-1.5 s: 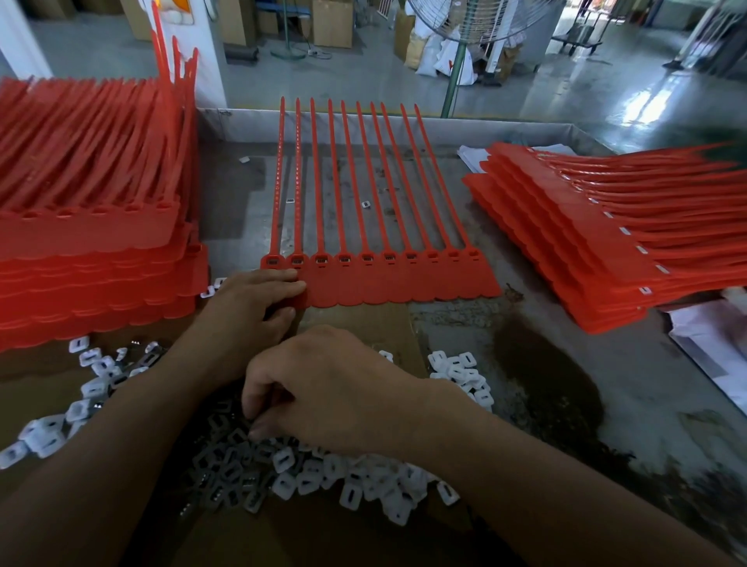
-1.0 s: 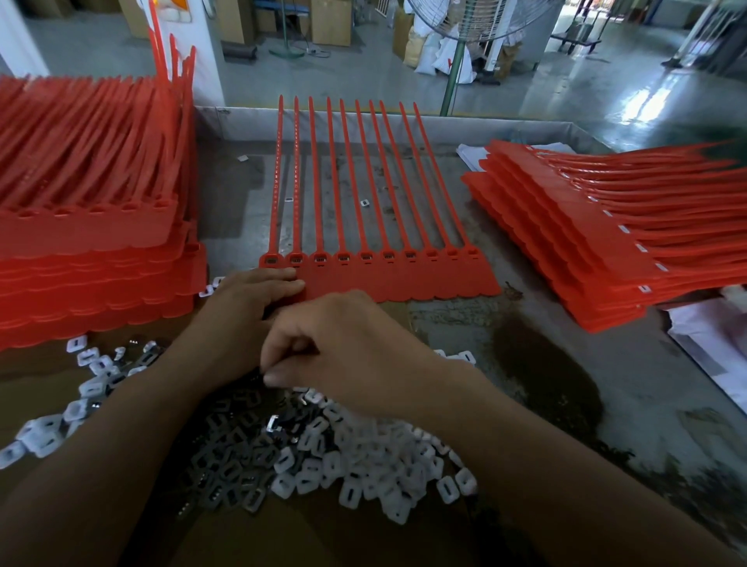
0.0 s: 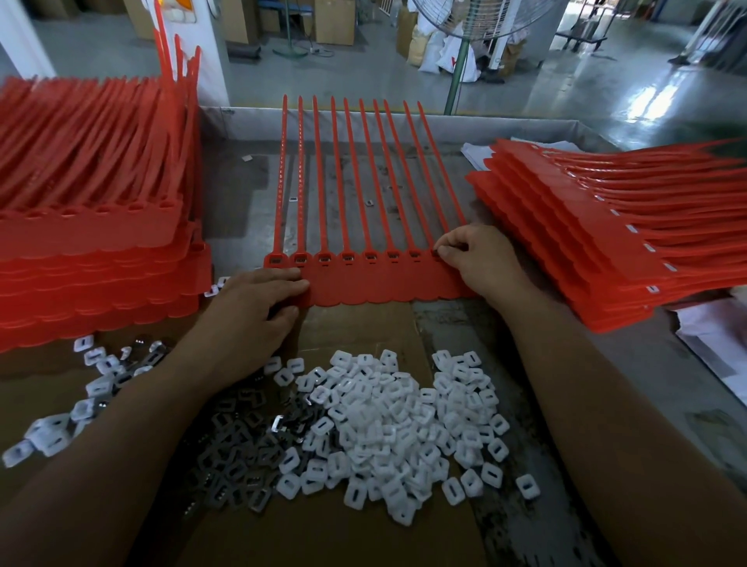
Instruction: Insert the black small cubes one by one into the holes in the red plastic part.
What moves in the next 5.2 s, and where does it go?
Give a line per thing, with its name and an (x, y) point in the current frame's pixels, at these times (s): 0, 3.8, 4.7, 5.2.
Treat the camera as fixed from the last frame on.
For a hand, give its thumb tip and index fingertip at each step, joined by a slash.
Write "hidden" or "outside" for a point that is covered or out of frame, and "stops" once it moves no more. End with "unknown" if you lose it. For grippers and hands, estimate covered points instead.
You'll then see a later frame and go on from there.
left hand: (294, 297)/(311, 264) (289, 308)/(308, 282) (293, 298)/(309, 264) (293, 297)/(309, 263)
right hand: (436, 244)/(430, 247) (277, 347)/(286, 354) (456, 241)/(454, 233) (459, 244)/(448, 247)

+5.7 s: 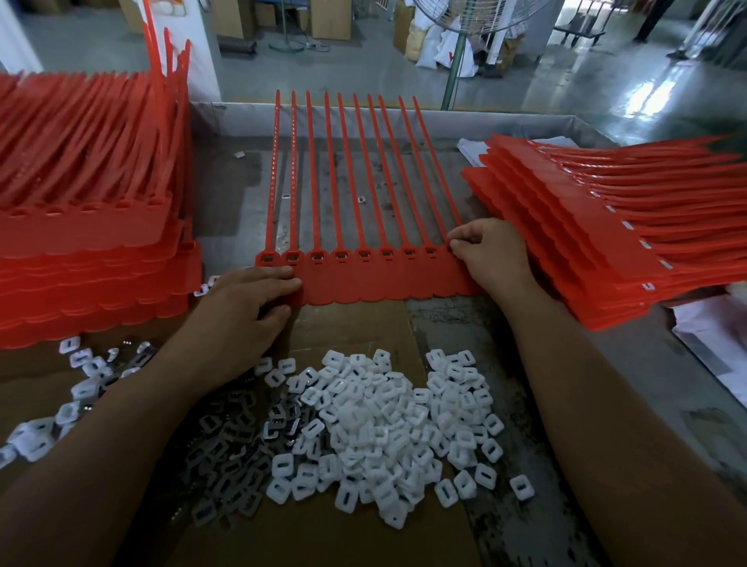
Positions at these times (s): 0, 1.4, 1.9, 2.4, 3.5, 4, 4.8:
left hand: (286, 297)/(303, 262) (284, 297)/(299, 265) (282, 301)/(297, 267) (295, 311)/(300, 276) (284, 295)/(290, 264) stops

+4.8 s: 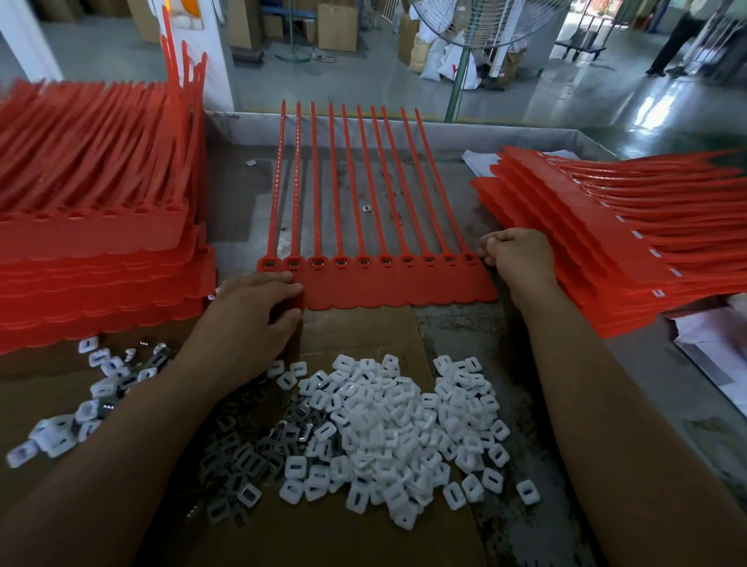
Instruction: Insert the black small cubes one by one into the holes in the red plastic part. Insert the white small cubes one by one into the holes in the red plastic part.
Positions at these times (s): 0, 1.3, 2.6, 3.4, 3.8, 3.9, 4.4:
small white cube: hidden (347, 351) (315, 250) (271, 266) stops
right hand: (490, 241)/(476, 243) (332, 353)/(334, 345) (315, 244)/(303, 237) (273, 253)/(274, 262) (274, 255)/(279, 265) (274, 251)/(278, 256) (274, 251)/(277, 249)

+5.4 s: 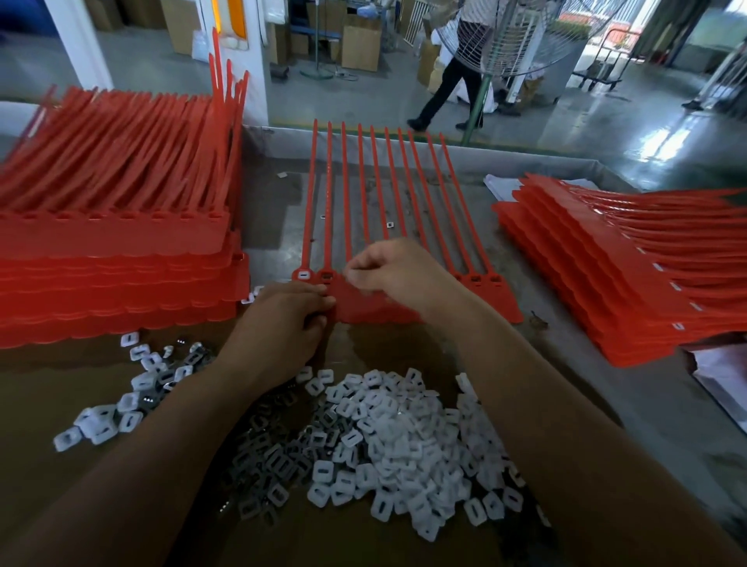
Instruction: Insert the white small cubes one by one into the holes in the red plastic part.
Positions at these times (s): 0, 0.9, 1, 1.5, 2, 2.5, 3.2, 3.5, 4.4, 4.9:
small white cube: hidden (380, 348) (383, 340) (383, 326) (344, 277) (326, 275) stops
right hand: (343, 274)/(341, 275) (368, 349)/(371, 345) (369, 339)/(373, 336) (372, 331)/(369, 324) (341, 270)/(333, 266) (322, 262)/(317, 265) (325, 263)/(331, 256) (326, 259)/(331, 255) (344, 296)/(339, 281) (368, 380)/(364, 371)

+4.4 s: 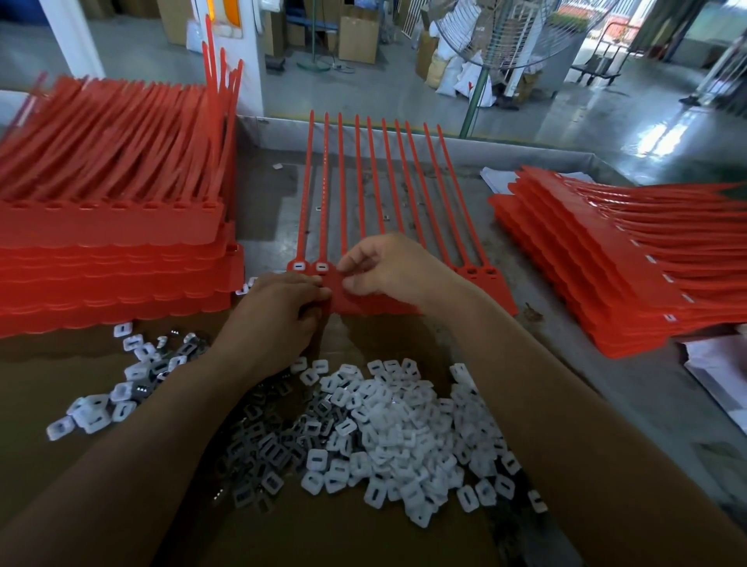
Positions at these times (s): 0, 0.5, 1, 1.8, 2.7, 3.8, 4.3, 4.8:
small white cube: hidden (376, 365) (380, 331) (381, 288) (345, 264) stops
right hand: (338, 287)/(333, 273) (361, 371)/(358, 361) (366, 322)/(370, 329) (371, 287)/(365, 281) (342, 257)/(338, 259) (352, 255)/(344, 250) (374, 327)/(372, 320) (380, 363)/(382, 354)

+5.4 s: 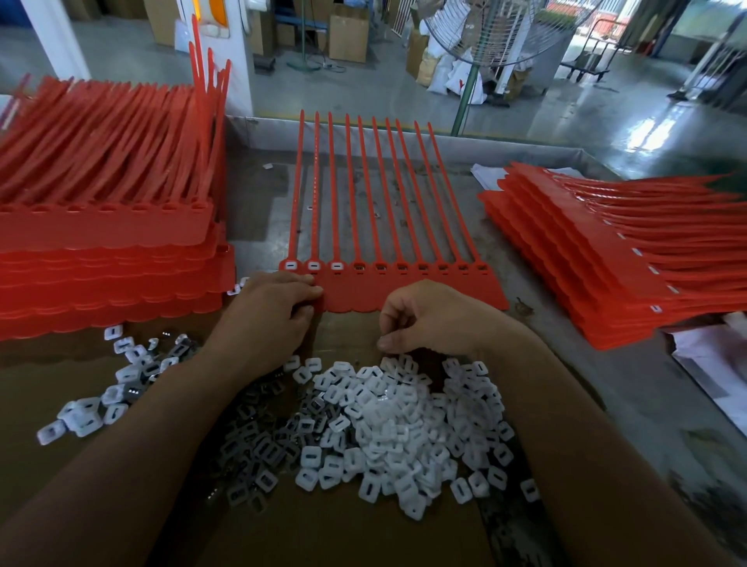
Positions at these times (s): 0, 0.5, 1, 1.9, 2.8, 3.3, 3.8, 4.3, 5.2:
small white cube: (383, 345) (384, 296) (362, 263) stops
small white cube: hidden hidden hidden hidden hidden hidden (393, 363) (397, 355) (390, 270)
right hand: (370, 346)/(377, 339) (379, 293)/(372, 289) (361, 254)/(357, 257) (358, 253)/(353, 245) (353, 260)/(368, 257) (366, 273)/(363, 265) (387, 369)/(378, 355) (383, 352)/(387, 348) (388, 262)/(382, 262)

